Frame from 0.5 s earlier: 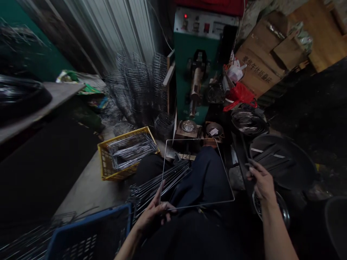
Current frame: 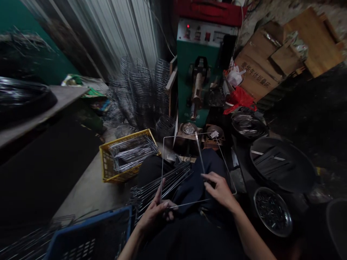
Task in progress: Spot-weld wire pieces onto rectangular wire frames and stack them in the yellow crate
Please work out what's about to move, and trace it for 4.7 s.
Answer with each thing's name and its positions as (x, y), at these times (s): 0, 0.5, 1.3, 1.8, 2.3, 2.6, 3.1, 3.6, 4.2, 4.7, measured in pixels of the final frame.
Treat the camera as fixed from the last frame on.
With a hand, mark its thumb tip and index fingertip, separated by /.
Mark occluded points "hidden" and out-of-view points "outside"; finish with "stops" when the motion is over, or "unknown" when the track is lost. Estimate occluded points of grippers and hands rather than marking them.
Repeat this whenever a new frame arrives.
rectangular wire frame: (196, 170) (191, 167) (196, 170) (191, 167) (197, 166) (203, 169) (219, 177) (205, 182) (207, 183) (199, 158)
straight wire rod: (200, 155) (190, 159) (204, 156) (226, 160) (244, 149) (247, 144) (261, 126) (234, 146) (207, 162) (216, 154)
left hand: (169, 202)/(164, 183) (171, 198)/(163, 180) (175, 198)/(168, 180) (175, 196)/(167, 178) (190, 197)/(186, 181) (169, 166)/(177, 160) (165, 157)/(176, 155) (174, 172)/(176, 176) (181, 181)/(180, 181) (171, 172)/(167, 174)
right hand: (205, 184)/(200, 176) (193, 200)/(189, 185) (199, 184)/(199, 168) (215, 177)/(219, 168) (230, 155)/(236, 152) (239, 152)/(244, 147) (260, 146)/(263, 137) (235, 162)/(236, 155) (211, 182)/(208, 173) (215, 174)/(214, 163)

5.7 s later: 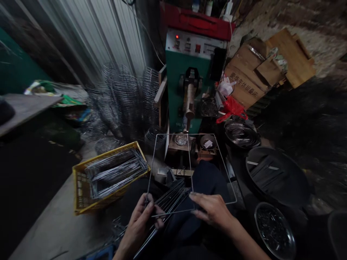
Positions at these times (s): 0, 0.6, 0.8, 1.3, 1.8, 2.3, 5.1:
rectangular wire frame: (191, 172) (190, 170) (189, 169) (191, 168) (192, 165) (184, 126) hidden
straight wire rod: (190, 166) (191, 164) (191, 164) (191, 165) (191, 160) (185, 126) hidden
left hand: (156, 202)/(152, 201) (156, 200)/(153, 199) (157, 199)/(153, 199) (160, 200)/(156, 199) (160, 201)/(156, 201) (163, 144)/(159, 145) unknown
right hand: (193, 214)/(188, 197) (195, 210)/(190, 194) (196, 208)/(190, 194) (198, 206)/(191, 192) (199, 206)/(191, 191) (192, 149)/(192, 138) (269, 216)/(269, 212)

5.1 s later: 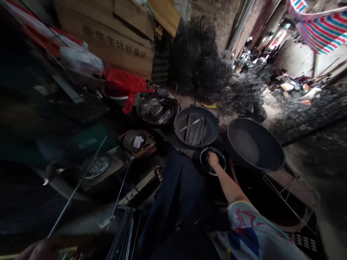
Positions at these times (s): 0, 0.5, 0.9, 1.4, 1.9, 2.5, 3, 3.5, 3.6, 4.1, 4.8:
rectangular wire frame: hidden hidden hidden (54, 210) (33, 214) (22, 214) (18, 213) (13, 216) (12, 217) (14, 218) (12, 226)
small metal piece: hidden hidden (201, 150) (67, 196) (44, 204) (36, 205) (30, 202) (26, 202) (25, 203) (28, 202) (23, 200)
right hand: (209, 157)/(208, 154) (210, 157)/(209, 156) (200, 150)/(200, 151) (61, 197)/(83, 195) (36, 207)/(58, 202) (28, 207)/(52, 201) (25, 205)/(54, 198) (21, 206)/(51, 198) (21, 206)/(52, 198) (21, 204)/(45, 198) (20, 204)/(50, 198)

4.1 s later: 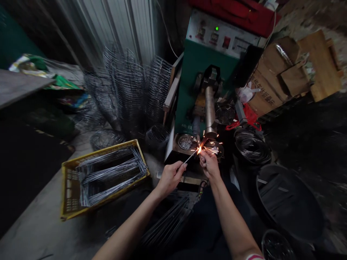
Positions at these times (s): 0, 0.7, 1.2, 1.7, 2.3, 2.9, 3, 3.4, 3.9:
rectangular wire frame: (195, 153) (193, 156) (195, 155) (201, 157) (203, 152) (205, 165) (198, 168) (92, 170) (107, 178)
left hand: (186, 164)/(183, 173) (183, 159)/(180, 167) (186, 157)/(182, 166) (186, 152)/(182, 160) (186, 149)/(183, 155) (177, 169)/(177, 170) (168, 176)/(169, 175) (45, 196)/(59, 190) (110, 210)/(110, 211)
right hand: (201, 150)/(201, 153) (201, 150)/(202, 155) (203, 149)/(204, 155) (206, 149)/(206, 153) (208, 151)/(206, 157) (193, 247)/(190, 245) (193, 245)/(191, 244) (189, 241)/(190, 241) (187, 237)/(187, 238)

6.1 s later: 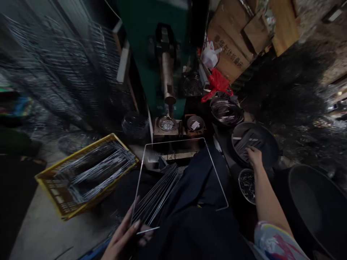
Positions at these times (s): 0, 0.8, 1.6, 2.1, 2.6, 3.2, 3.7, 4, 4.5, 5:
rectangular wire frame: (179, 181) (187, 165) (188, 162) (182, 160) (182, 160) (181, 160) (180, 157) (173, 136) (163, 105) (160, 100)
straight wire rod: (247, 147) (222, 153) (174, 157) (181, 154) (181, 154) (181, 153) (179, 150) (173, 134) (161, 101) (159, 97)
left hand: (142, 217)/(139, 199) (154, 200)/(146, 185) (159, 198)/(150, 182) (150, 203)/(142, 186) (149, 203)/(141, 187) (148, 203)/(140, 185) (150, 201)/(140, 185) (146, 172)/(135, 157) (144, 129)/(132, 120) (142, 124)/(132, 115)
right hand: (246, 147)/(247, 146) (229, 174)/(225, 157) (185, 203)/(177, 181) (192, 198)/(182, 178) (193, 197)/(184, 179) (192, 196)/(182, 178) (190, 194)/(181, 175) (181, 168)/(177, 149) (178, 123)/(178, 111) (176, 117)/(176, 107)

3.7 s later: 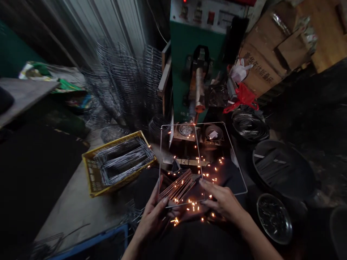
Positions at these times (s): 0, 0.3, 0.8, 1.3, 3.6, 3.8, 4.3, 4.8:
rectangular wire frame: (199, 162) (196, 141) (189, 112) (188, 107) hidden hidden hidden (199, 146)
straight wire rod: (199, 155) (196, 139) (189, 108) (187, 104) hidden hidden hidden hidden
small metal piece: hidden hidden hidden hidden hidden (284, 208) (262, 176) (228, 154)
left hand: (168, 197)/(159, 181) (168, 170)/(159, 154) (172, 130)/(162, 121) (170, 126)/(162, 117) unknown
right hand: (204, 202)/(198, 180) (198, 173)/(197, 154) (200, 129)/(202, 119) (199, 124)/(200, 114) (281, 204)/(278, 205) (280, 201)/(279, 203) (259, 179)/(261, 177) (228, 154)/(226, 156)

